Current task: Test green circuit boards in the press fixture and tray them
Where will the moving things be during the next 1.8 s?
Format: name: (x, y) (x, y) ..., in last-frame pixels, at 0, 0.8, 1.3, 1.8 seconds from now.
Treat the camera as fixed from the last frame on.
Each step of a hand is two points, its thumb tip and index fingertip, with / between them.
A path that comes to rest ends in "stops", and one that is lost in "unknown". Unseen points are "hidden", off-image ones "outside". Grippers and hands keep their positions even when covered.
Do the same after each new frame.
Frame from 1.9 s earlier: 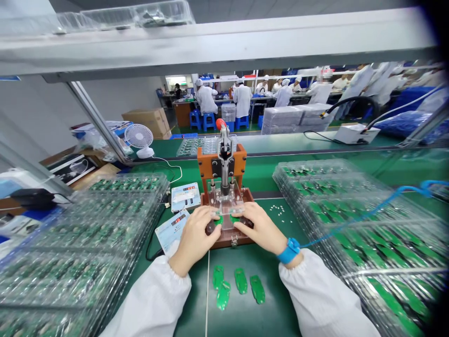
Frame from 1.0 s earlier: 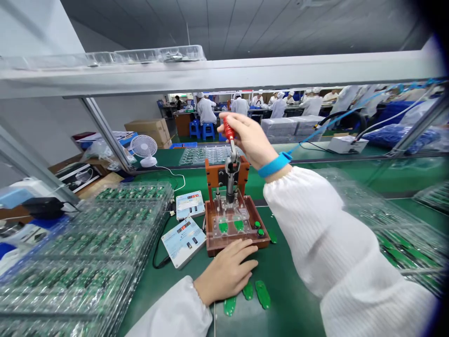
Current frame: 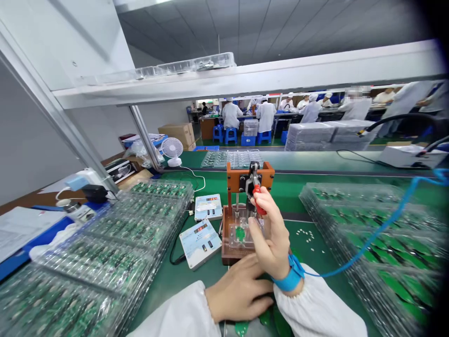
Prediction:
left hand: (274, 298)/(278, 294) (211, 247)/(213, 213) (204, 249)/(207, 213) (203, 252)/(208, 214)

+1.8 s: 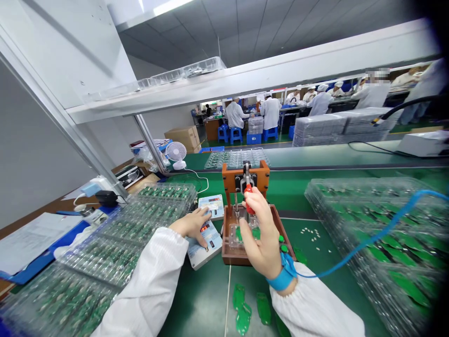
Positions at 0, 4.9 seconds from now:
right hand: (245, 221)/(245, 199) (251, 211)/(240, 198)

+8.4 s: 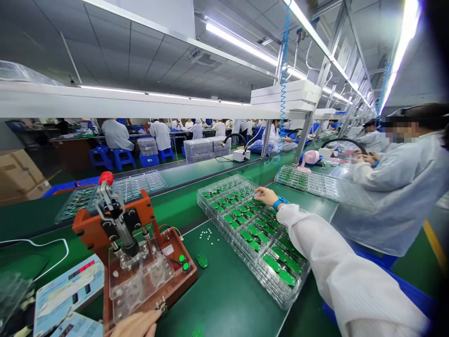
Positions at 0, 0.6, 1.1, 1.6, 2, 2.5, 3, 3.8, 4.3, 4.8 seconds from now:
red-handled press lever: (106, 179) (106, 179) (106, 179) (106, 179) (106, 179) (106, 179) (106, 179) (84, 191) (105, 247) (114, 245)
green oval circuit board: outside outside outside outside (134, 296) (134, 298) (126, 299) stops
green oval circuit board: outside outside outside outside (157, 278) (154, 282) (143, 285) stops
right hand: (253, 195)/(255, 193) (235, 273)/(239, 281) outside outside (159, 281)/(157, 272) (156, 286)/(154, 281) (169, 246)/(164, 248) (77, 184)/(48, 176) (108, 256)/(68, 257) (130, 270)/(85, 275)

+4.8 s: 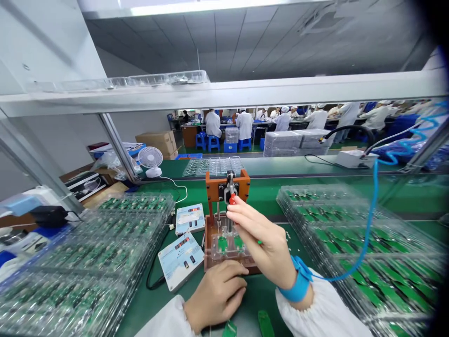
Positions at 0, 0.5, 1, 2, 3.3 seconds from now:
left hand: (242, 288)/(248, 289) (245, 288)/(247, 285) (245, 293)/(247, 288) (191, 250)/(191, 224) (195, 268)/(195, 223)
right hand: (240, 228)/(226, 215) (236, 227)/(229, 205) (233, 229)/(227, 208) (235, 225)/(228, 207) (236, 223)/(231, 209)

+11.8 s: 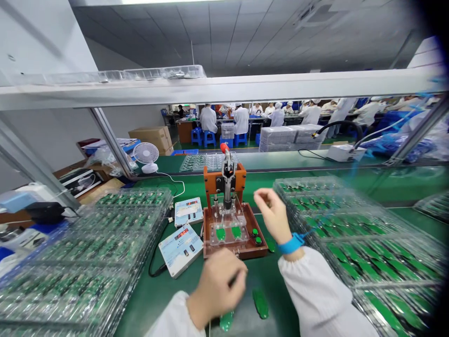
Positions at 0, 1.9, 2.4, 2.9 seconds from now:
green oval circuit board: (220, 233) outside hidden hidden
green oval circuit board: (236, 231) outside hidden hidden
right hand: (254, 195)/(252, 194) outside outside (328, 305)/(327, 316)

